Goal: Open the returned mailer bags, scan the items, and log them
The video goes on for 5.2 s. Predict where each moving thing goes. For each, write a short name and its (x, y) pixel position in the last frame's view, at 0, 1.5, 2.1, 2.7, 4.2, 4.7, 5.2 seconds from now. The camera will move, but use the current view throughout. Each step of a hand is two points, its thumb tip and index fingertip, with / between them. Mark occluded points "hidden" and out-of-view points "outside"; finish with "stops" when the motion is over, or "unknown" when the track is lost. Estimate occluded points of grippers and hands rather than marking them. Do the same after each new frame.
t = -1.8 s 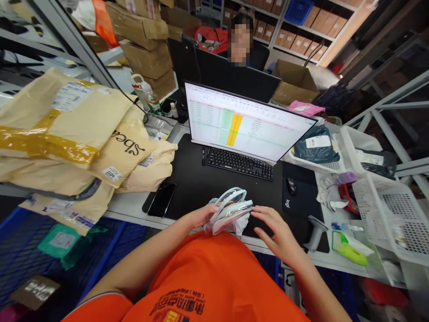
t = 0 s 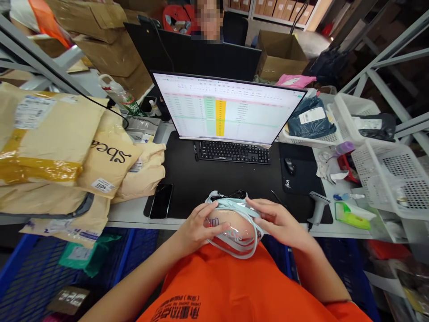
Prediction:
round clear pouch with beige pads: (234, 227) (223, 233) (244, 228) (229, 231) (224, 197) stops
black computer mouse: (290, 165) (290, 165) (290, 165) (290, 165) (285, 160) stops
left hand: (215, 229)/(229, 224) (211, 225)/(220, 203) (243, 218)/(253, 194) (211, 215)/(210, 206) (216, 161)/(213, 152) stops
right hand: (254, 219)/(244, 203) (249, 209)/(251, 213) (246, 187)/(245, 192) (255, 222)/(251, 227) (283, 164)/(287, 159) stops

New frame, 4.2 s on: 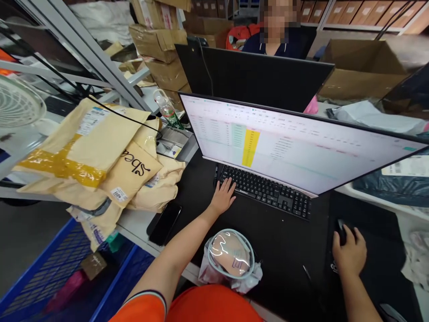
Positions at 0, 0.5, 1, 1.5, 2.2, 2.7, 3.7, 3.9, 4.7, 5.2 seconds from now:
round clear pouch with beige pads: (231, 253) (231, 253) (231, 253) (231, 253) (231, 253) (231, 253) (231, 253) (231, 253) (232, 252) (235, 272)
left hand: (235, 196)/(235, 183) (237, 194)/(236, 182) (238, 195)/(236, 183) (239, 196)/(232, 181) (240, 199)/(238, 185) (239, 198)/(237, 185) (240, 199)/(241, 187) (240, 198)/(241, 186) (221, 230)/(221, 223) (227, 280)/(224, 252)

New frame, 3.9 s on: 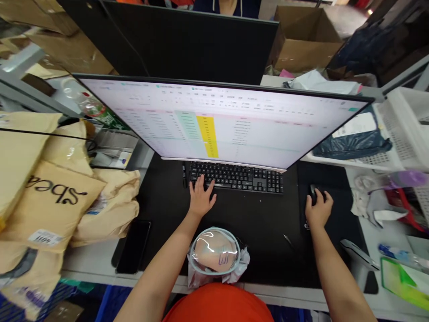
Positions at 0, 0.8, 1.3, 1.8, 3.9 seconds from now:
round clear pouch with beige pads: (215, 251) (217, 251) (223, 270) (222, 280) hidden
black computer mouse: (314, 196) (316, 198) (318, 206) (318, 209) hidden
left hand: (215, 194)/(213, 181) (199, 235)/(198, 226) (214, 285)/(207, 255) (213, 299)/(206, 266) unknown

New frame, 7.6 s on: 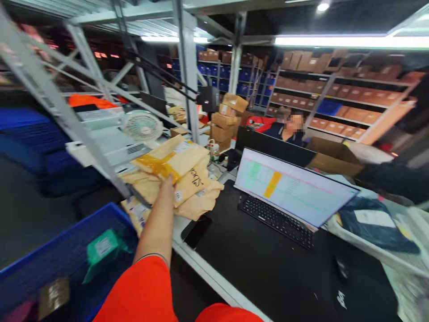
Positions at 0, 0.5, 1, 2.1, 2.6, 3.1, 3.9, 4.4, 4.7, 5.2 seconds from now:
cream mailer with yellow tape: hidden (171, 158) (228, 213) (235, 257) (237, 253) (279, 251) (273, 274) (271, 272) (271, 270) (275, 273)
gray barcode scanner: hidden outside outside (305, 268) hidden hidden hidden outside stops

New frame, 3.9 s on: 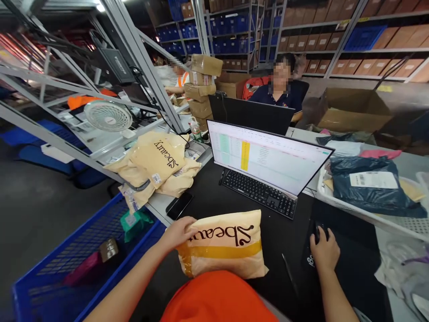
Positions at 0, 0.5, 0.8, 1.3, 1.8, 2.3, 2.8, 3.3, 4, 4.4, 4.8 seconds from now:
cream mailer with yellow tape: (223, 244) (224, 242) (223, 241) (220, 245) (226, 251) (214, 251) (215, 253) (217, 254) (214, 248) (214, 253) (220, 254)
slim black utility knife: (289, 273) (289, 273) (289, 273) (289, 277) (315, 290) (221, 239) (310, 282) (298, 285) stops
left hand: (195, 228)/(198, 226) (206, 221)/(206, 221) (204, 220)/(204, 224) (207, 227)/(199, 232) (204, 243)/(204, 237) (188, 237)/(193, 237) (197, 246)/(200, 240) (217, 235)/(209, 240) (213, 230)/(209, 237) (215, 235)/(210, 240) (226, 241)/(217, 243)
right hand: (312, 234)/(317, 227) (314, 235)/(319, 228) (313, 234)/(319, 227) (296, 287)/(306, 284) (311, 301)/(310, 294) (241, 257)/(228, 238) (314, 294)/(317, 281) (218, 249)/(216, 238) (222, 240)/(224, 245) (223, 247)/(225, 253) (225, 254)/(225, 249)

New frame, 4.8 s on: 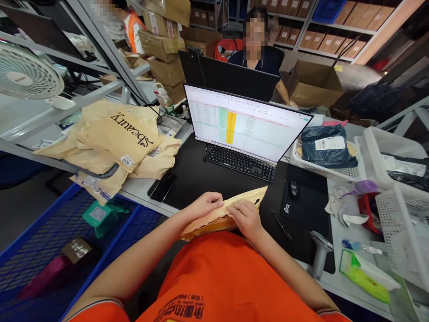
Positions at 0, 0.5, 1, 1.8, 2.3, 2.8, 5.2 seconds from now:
cream mailer with yellow tape: (223, 216) (221, 212) (213, 215) (207, 208) (219, 210) (223, 205) (217, 189)
left hand: (227, 204)/(218, 208) (223, 201)/(214, 206) (206, 191)/(201, 198) (192, 178)/(195, 178) (213, 193)/(206, 188) (209, 185)/(206, 190) (202, 210)/(192, 200)
right hand: (227, 215)/(226, 211) (217, 213)/(219, 208) (223, 224)/(226, 226) (211, 225)/(209, 225) (222, 237)/(226, 241) unknown

